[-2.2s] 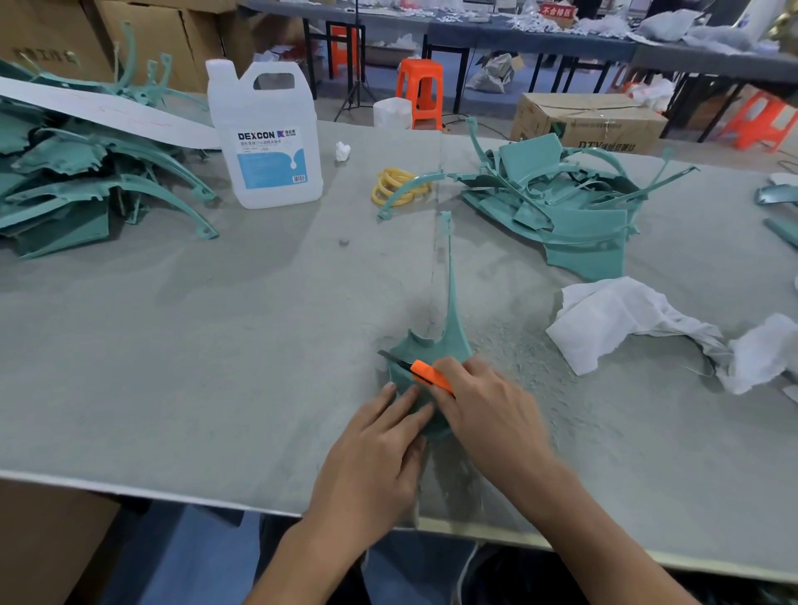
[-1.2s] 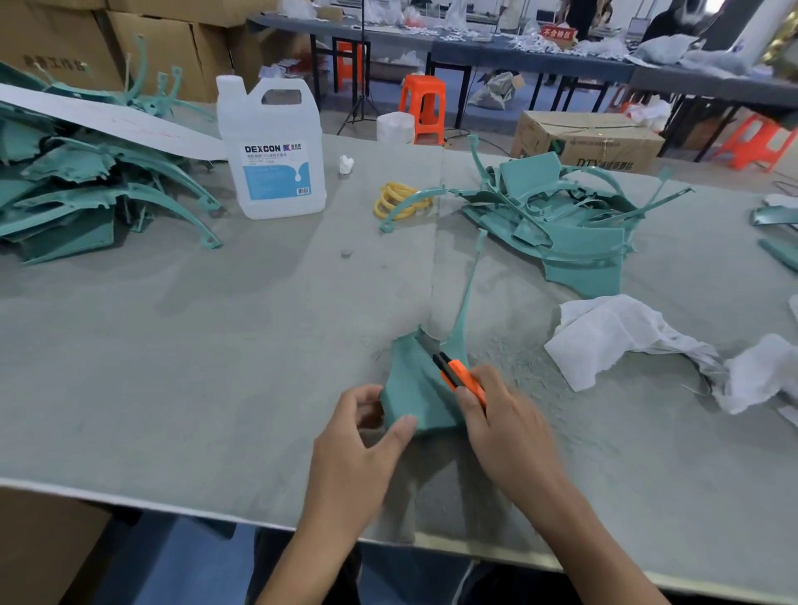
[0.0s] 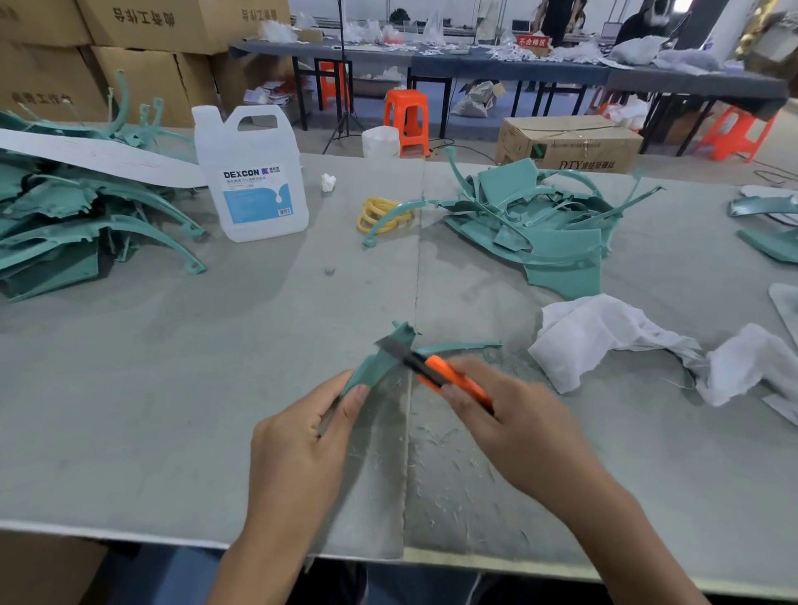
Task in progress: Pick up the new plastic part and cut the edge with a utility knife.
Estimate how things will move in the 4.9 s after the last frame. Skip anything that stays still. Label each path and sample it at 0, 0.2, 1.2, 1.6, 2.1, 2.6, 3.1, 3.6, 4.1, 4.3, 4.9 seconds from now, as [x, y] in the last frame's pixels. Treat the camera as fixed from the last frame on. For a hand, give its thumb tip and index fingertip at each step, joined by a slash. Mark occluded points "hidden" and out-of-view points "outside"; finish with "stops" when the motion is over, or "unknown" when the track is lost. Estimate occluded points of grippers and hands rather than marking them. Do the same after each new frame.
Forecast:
teal plastic part with long arm: [378, 365] [384, 360] [383, 394] [377, 391] [377, 390] [370, 372] [374, 371] [379, 368] [383, 368] [378, 382] [378, 372]
orange utility knife: [443, 373] [456, 339] [451, 367] [436, 366] [449, 369] [422, 379] [424, 366] [399, 405] [400, 396] [421, 361] [466, 376]
left hand: [367, 391]/[373, 375] [368, 393]/[378, 374] [379, 424]/[378, 401] [379, 415]/[373, 393] [379, 418]/[377, 391] [356, 400]/[357, 395] [352, 407]/[358, 403] [357, 406]/[358, 409] [360, 408]/[359, 407] [361, 414]/[361, 396] [400, 426]/[386, 390]
right hand: [450, 384]/[441, 368] [463, 345]/[462, 335] [452, 369]/[446, 360] [445, 375]/[434, 370] [454, 378]/[440, 383] [429, 395]/[416, 373] [431, 377]/[428, 350] [407, 418]/[414, 388] [404, 397]/[423, 381] [433, 351]/[450, 350] [419, 398]/[428, 380]

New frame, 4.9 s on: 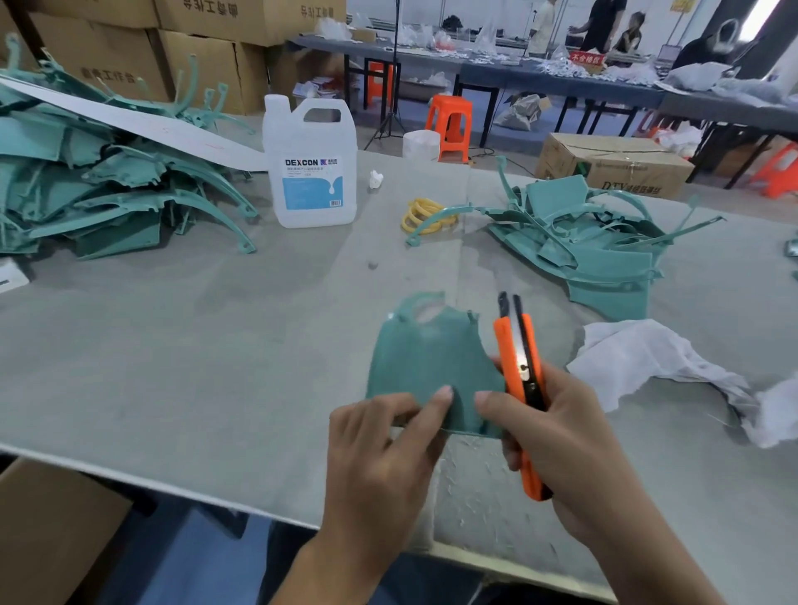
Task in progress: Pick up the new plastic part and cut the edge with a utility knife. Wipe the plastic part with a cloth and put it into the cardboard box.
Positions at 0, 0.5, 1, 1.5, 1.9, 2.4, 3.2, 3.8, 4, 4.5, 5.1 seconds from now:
teal plastic part with long arm: [431, 365] [449, 415] [432, 357] [437, 362] [440, 364] [438, 365] [433, 366] [439, 365] [436, 363] [395, 311] [408, 344]
orange utility knife: [521, 380] [520, 367] [504, 400] [520, 373] [524, 369] [516, 368] [505, 372] [524, 378] [537, 384] [569, 412] [569, 412]
white cloth: [667, 357] [667, 357] [667, 357] [667, 357] [667, 357] [667, 357] [667, 357] [667, 357] [667, 357] [694, 368] [678, 283]
left hand: [447, 421]/[437, 384] [380, 449]/[433, 400] [430, 360]/[395, 361] [433, 367]/[396, 366] [439, 375]/[398, 367] [441, 373]/[397, 374] [437, 374]/[395, 379] [435, 372]/[400, 375] [428, 368]/[397, 371] [380, 310]/[383, 320] [373, 312]/[417, 328]
right hand: [471, 396]/[482, 379] [487, 382]/[486, 370] [506, 414]/[496, 386] [522, 376]/[503, 354] [527, 368]/[509, 345] [522, 364]/[505, 350] [515, 371]/[496, 345] [529, 377]/[518, 365] [541, 384]/[531, 372] [602, 361]/[644, 344] [671, 282]/[677, 249]

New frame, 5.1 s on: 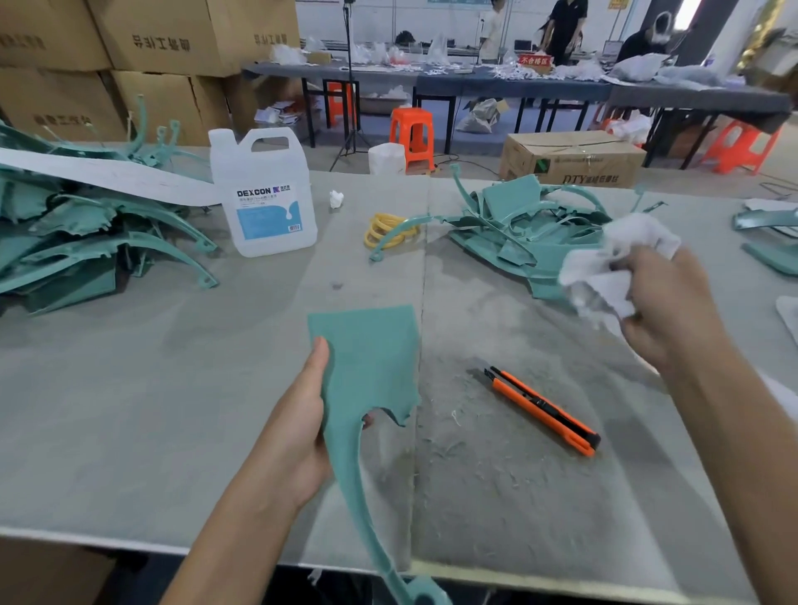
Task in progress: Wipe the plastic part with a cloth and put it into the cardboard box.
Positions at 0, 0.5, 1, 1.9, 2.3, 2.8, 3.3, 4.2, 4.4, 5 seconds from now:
teal plastic part with long arm: [365, 364] [375, 394] [371, 403] [379, 365] [360, 346] [299, 269] [496, 269] [412, 354] [397, 409] [421, 416]
white cloth: [614, 274] [548, 403] [577, 392] [407, 311] [447, 301] [382, 437] [539, 401] [486, 376] [425, 361] [437, 332]
left hand: [327, 337]/[372, 347] [342, 376]/[383, 383] [341, 383]/[382, 386] [342, 343]/[405, 356] [323, 335]/[381, 348] [280, 291]/[322, 291] [485, 385]/[477, 294] [347, 359]/[385, 321] [370, 369]/[419, 349] [375, 391]/[417, 365]
right hand: [610, 273]/[608, 242] [511, 377]/[524, 346] [618, 358]/[615, 375] [427, 302]/[423, 296] [464, 297]/[462, 296] [405, 446]/[397, 434] [533, 274]/[532, 308] [522, 338]/[500, 312] [428, 347]/[421, 336] [435, 321]/[432, 295]

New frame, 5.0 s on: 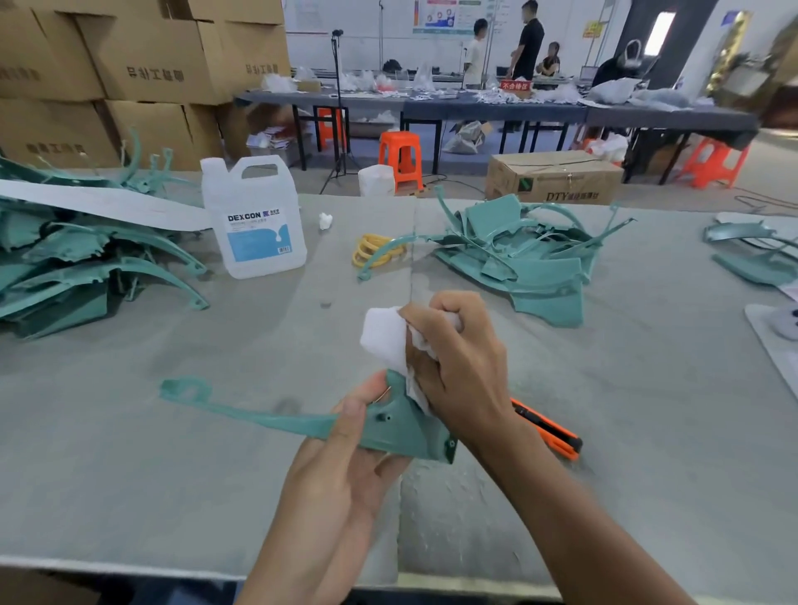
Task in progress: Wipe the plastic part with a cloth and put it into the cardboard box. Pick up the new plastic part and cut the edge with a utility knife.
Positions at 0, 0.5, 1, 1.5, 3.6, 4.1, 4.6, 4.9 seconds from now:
teal plastic part with long arm: [401, 424] [412, 350] [389, 402] [389, 386] [66, 598] hidden hidden hidden
white cloth: [393, 339] [369, 381] [416, 354] [420, 387] hidden [576, 369] stops
left hand: [357, 402]/[397, 376] [344, 386]/[391, 372] [326, 397]/[383, 376] [324, 387]/[366, 363] outside unknown
right hand: [414, 335]/[410, 310] [368, 405]/[371, 378] [423, 352]/[427, 339] [418, 391]/[420, 376] unknown

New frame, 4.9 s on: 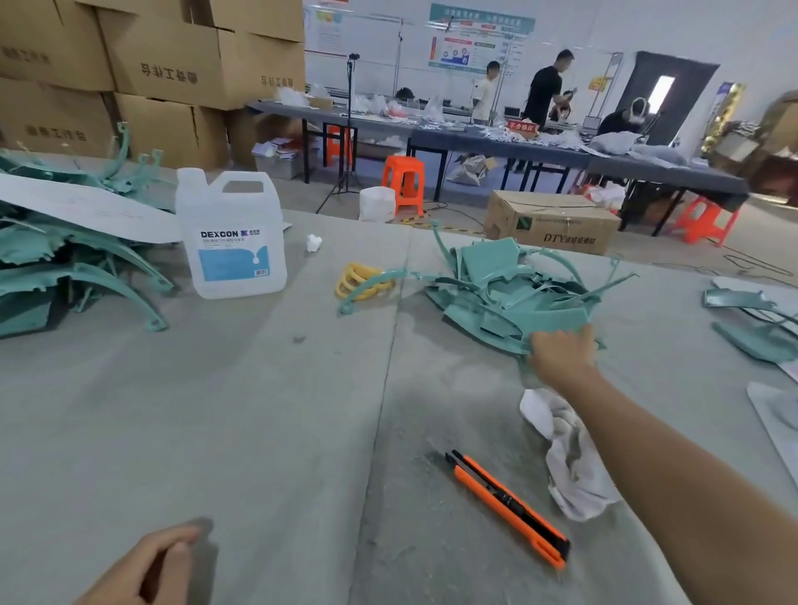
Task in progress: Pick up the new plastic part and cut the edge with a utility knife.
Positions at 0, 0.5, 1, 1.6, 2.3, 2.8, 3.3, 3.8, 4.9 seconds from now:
orange utility knife: [504, 504] [504, 504] [507, 489] [511, 472] [475, 483] [410, 497] [412, 413] [409, 356] [403, 345]
teal plastic part with long arm: [546, 324] [420, 277] [312, 482] [344, 459] [368, 474] [346, 452] [334, 443] [305, 433] [306, 435]
left hand: [168, 537]/[190, 531] [206, 531]/[213, 516] [295, 523]/[298, 456] [336, 459]/[320, 446] [387, 521]/[359, 437] [340, 458]/[344, 423] [330, 454]/[337, 441] [314, 441]/[292, 486] [304, 437]/[318, 455]
right hand: [538, 356]/[540, 355] [500, 292]/[503, 337] [442, 434]/[437, 472] [508, 509]/[511, 502] [472, 521]/[471, 509] [408, 528]/[411, 552] [407, 427]/[420, 449] [403, 364]/[401, 378] [384, 313]/[394, 324]

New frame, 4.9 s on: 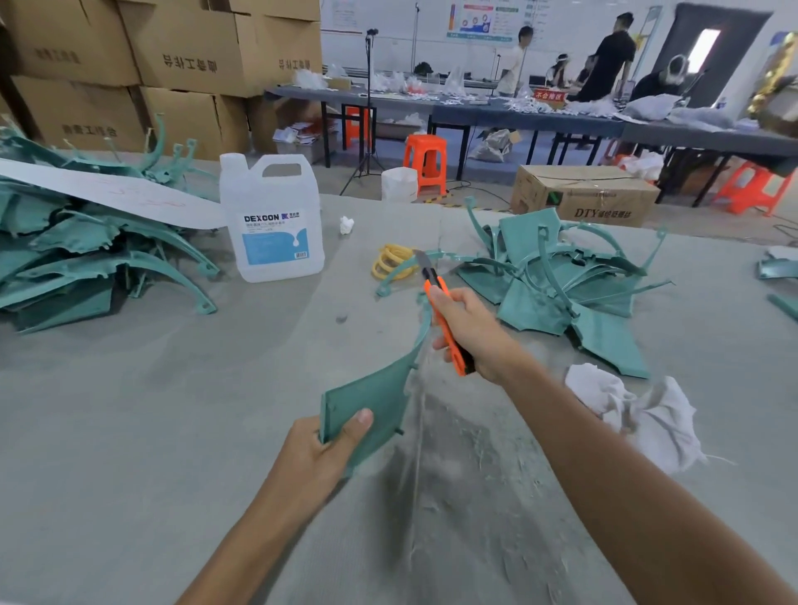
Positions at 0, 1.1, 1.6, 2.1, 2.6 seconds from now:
orange utility knife: [446, 322] [446, 363] [500, 346] [504, 347] [501, 357]
teal plastic part with long arm: [370, 405] [378, 421] [363, 449] [385, 475] [366, 488]
left hand: [365, 409]/[376, 427] [376, 410]/[385, 408] [365, 436]/[378, 424] [405, 414]/[397, 422] [397, 442]/[408, 421]
right hand: [430, 290]/[438, 301] [455, 365]/[456, 363] [476, 323]/[473, 330] [469, 333]/[481, 337] [470, 327]/[485, 342]

